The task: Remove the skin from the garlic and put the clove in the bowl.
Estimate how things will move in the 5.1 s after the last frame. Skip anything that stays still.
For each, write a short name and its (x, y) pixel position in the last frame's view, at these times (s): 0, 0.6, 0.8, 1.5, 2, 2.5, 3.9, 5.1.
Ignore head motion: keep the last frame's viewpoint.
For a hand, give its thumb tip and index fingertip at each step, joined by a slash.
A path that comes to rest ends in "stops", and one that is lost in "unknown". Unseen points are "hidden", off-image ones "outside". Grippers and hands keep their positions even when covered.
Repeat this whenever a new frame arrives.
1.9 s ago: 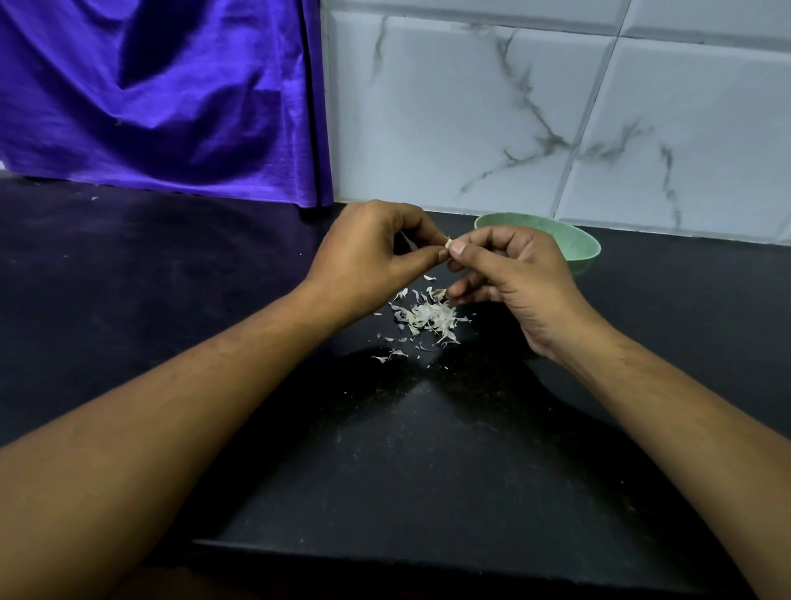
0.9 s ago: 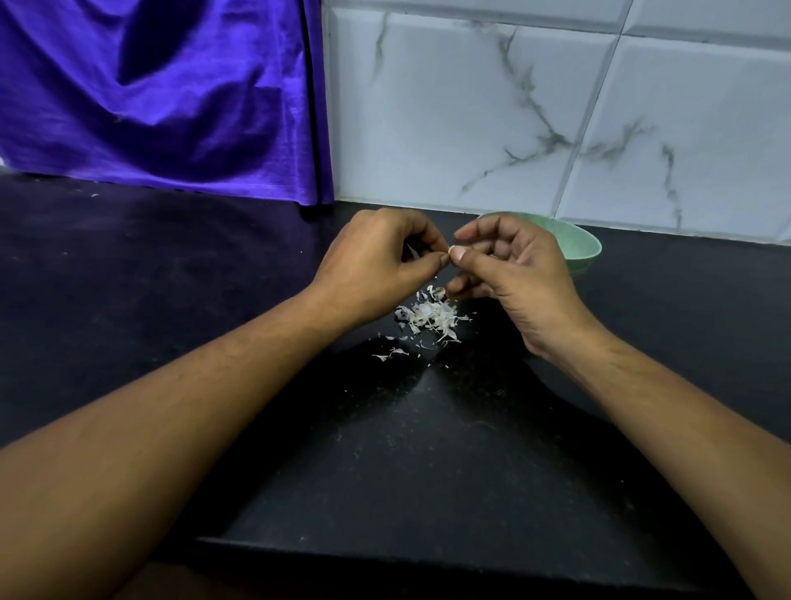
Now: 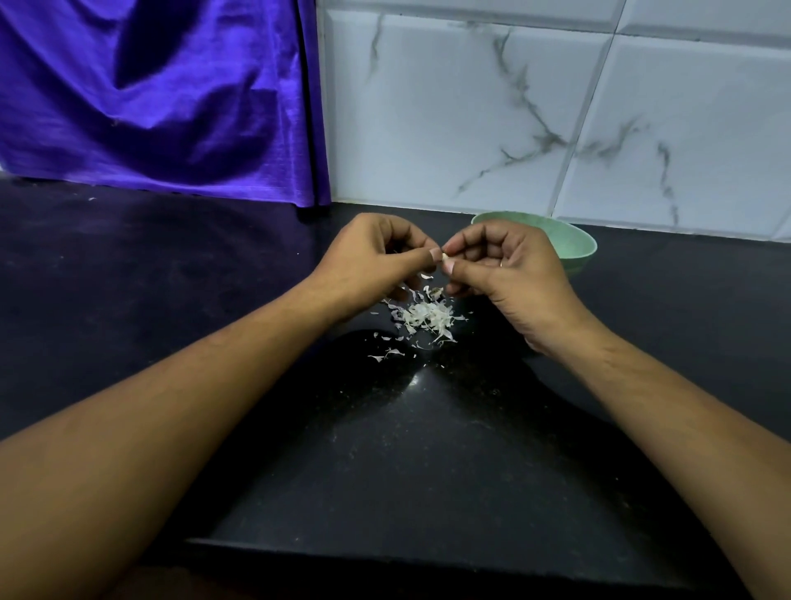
left hand: (435, 255)/(432, 261) (428, 266)/(432, 271) (432, 261)/(433, 265) (437, 246)/(436, 255) (439, 258)/(434, 268) (435, 263)/(438, 266) (436, 271)/(432, 279) (417, 234)/(427, 263)
right hand: (445, 269)/(449, 255) (442, 271)/(438, 260) (443, 266)/(440, 255) (447, 253)/(446, 249) (447, 258)/(449, 254) (445, 260)/(445, 257) (446, 268)/(444, 266) (456, 247)/(467, 236)

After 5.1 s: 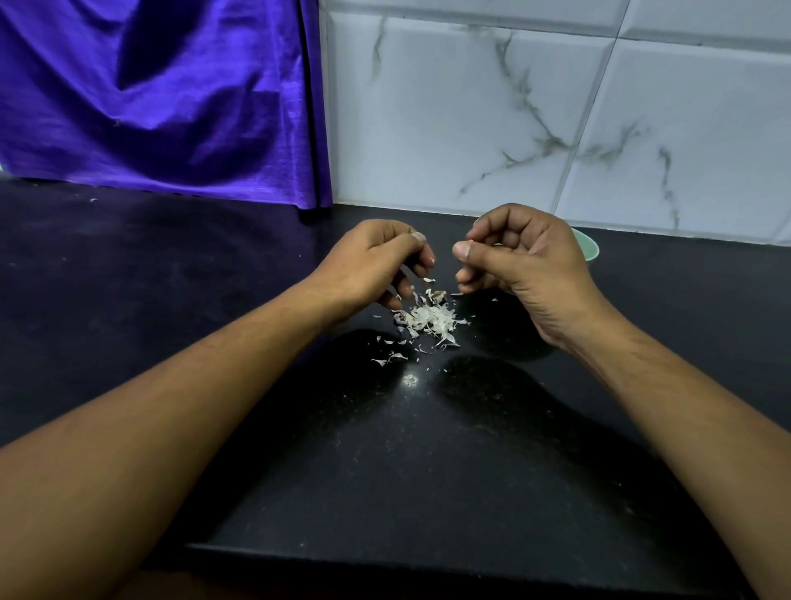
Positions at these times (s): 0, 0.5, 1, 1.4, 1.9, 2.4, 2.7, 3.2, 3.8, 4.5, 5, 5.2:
left hand: (419, 238)/(430, 267) (416, 231)/(431, 258) (413, 229)/(428, 253) (413, 229)/(428, 254) (412, 230)/(429, 255) (414, 232)/(428, 258) (423, 244)/(431, 260) (444, 268)/(425, 272) (432, 260)/(413, 260) (388, 289)/(388, 267) (405, 296)/(412, 293) (402, 289)/(409, 290)
right hand: (459, 251)/(470, 241) (457, 259)/(466, 247) (462, 253)/(459, 240) (482, 216)/(479, 252) (457, 249)/(451, 256) (448, 263)/(441, 274) (452, 278)/(446, 270) (500, 217)/(491, 206) (550, 205)/(546, 201) (434, 301)/(435, 281) (442, 306)/(434, 302) (448, 297)/(448, 288)

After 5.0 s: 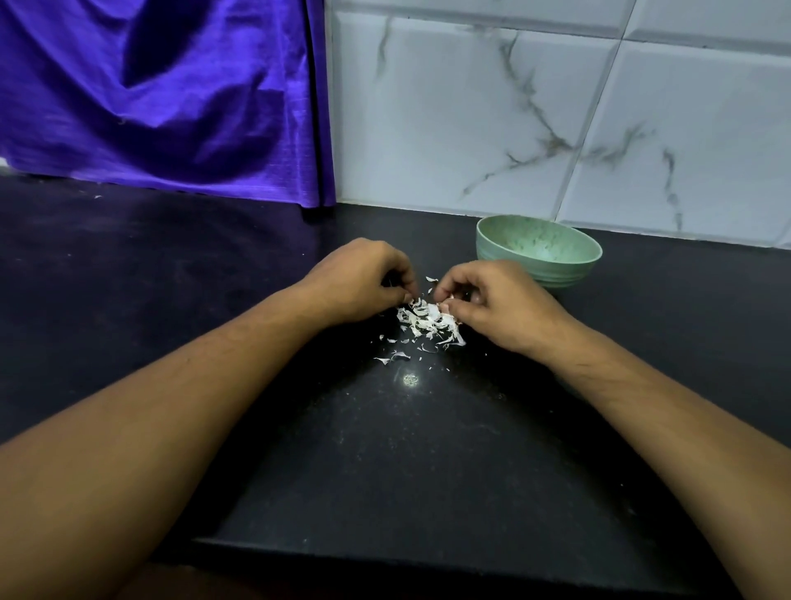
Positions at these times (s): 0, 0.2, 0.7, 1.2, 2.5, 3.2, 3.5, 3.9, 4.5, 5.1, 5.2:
pile of white garlic skins: (430, 320) (434, 319) (433, 318) (433, 318) (441, 317) (442, 310) (435, 307) (426, 314) stops
left hand: (408, 295)/(415, 293) (405, 289)/(412, 290) (441, 263)/(439, 264) (431, 274)/(423, 269) (427, 318)/(427, 299) (437, 308)/(434, 307) (431, 303)/(420, 299) (395, 276)/(404, 274) (394, 289)/(386, 270) (407, 290)/(403, 281) (417, 295)/(398, 284)
right hand: (445, 306)/(436, 302) (451, 296)/(451, 288) (443, 285)/(444, 277) (448, 279)/(441, 256) (452, 285)/(448, 290) (440, 317)/(457, 319) (443, 302)/(444, 307) (447, 292)/(443, 291) (437, 307)/(440, 292) (449, 294)/(461, 301) (452, 306)/(462, 300)

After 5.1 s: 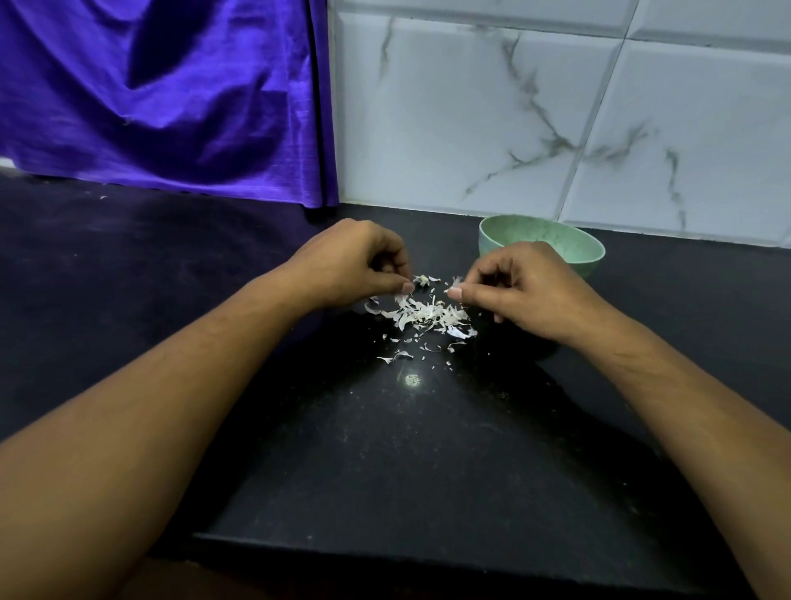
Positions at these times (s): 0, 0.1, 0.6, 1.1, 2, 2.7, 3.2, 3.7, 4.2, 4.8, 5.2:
left hand: (410, 289)/(406, 281) (420, 294)/(401, 284) (433, 321)/(430, 309) (431, 299)/(433, 294) (402, 276)/(385, 277) (400, 272)/(384, 283) (422, 251)/(449, 269) (401, 254)/(408, 266) (408, 288)/(405, 284) (405, 298)/(427, 304) (432, 293)/(423, 297)
right hand: (451, 294)/(464, 300) (455, 305)/(464, 300) (434, 325)/(439, 322) (451, 276)/(453, 294) (442, 298)/(447, 282) (403, 282)/(391, 279) (526, 295)/(505, 285) (427, 325)/(463, 286) (442, 293)/(433, 291) (476, 302)/(455, 302) (451, 298)/(468, 310)

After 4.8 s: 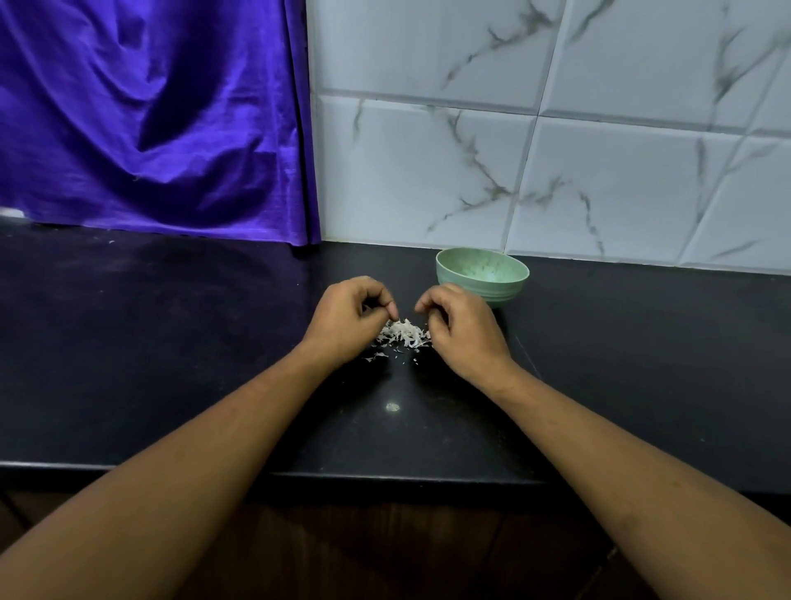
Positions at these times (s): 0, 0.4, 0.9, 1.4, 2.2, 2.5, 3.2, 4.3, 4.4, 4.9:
pile of white garlic skins: (402, 334) (403, 334) (393, 332) (386, 327) (409, 329) (409, 331) (409, 337) (417, 348) stops
left hand: (380, 313)/(398, 316) (400, 309)/(394, 312) (367, 278)/(367, 309) (308, 249)/(327, 260) (379, 252)/(401, 270) (367, 246)/(384, 267) (403, 254)/(407, 286) (392, 254)/(415, 275) (377, 248)/(402, 269) (370, 244)/(391, 267)
right hand: (433, 314)/(418, 314) (415, 311)/(427, 320) (398, 332)/(418, 305) (355, 330)/(394, 287) (431, 272)/(416, 285) (412, 253)/(390, 277) (480, 267)/(433, 281) (479, 272)/(434, 296) (457, 265)/(417, 296) (430, 249)/(393, 294)

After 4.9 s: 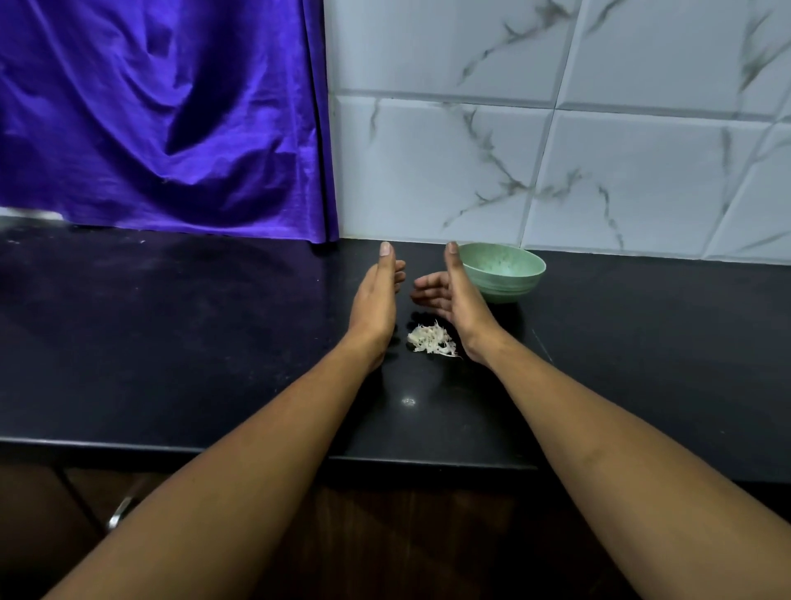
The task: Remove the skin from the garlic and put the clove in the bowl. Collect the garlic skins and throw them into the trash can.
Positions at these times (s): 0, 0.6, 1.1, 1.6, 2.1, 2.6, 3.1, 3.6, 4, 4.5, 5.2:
pile of white garlic skins: (431, 340) (434, 344) (434, 344) (434, 344) (425, 338) (426, 334) (441, 324) (456, 313) (468, 304) (605, 321) outside
left hand: (389, 241)/(409, 263) (395, 246)/(422, 263) (405, 289)/(416, 287) (416, 277)/(426, 285) (379, 257)/(402, 276) (369, 263)/(390, 279) (374, 267)/(390, 282) (376, 270)/(394, 286) (371, 265)/(392, 274) (561, 283)/(585, 295) outside
right hand: (447, 245)/(411, 290) (482, 295)/(469, 290) (463, 298)/(450, 286) (423, 367)/(466, 338) (393, 350)/(440, 325) (396, 341)/(429, 323) (400, 330)/(427, 333) (404, 327)/(426, 337) (463, 273)/(475, 294) (601, 291)/(592, 314) outside

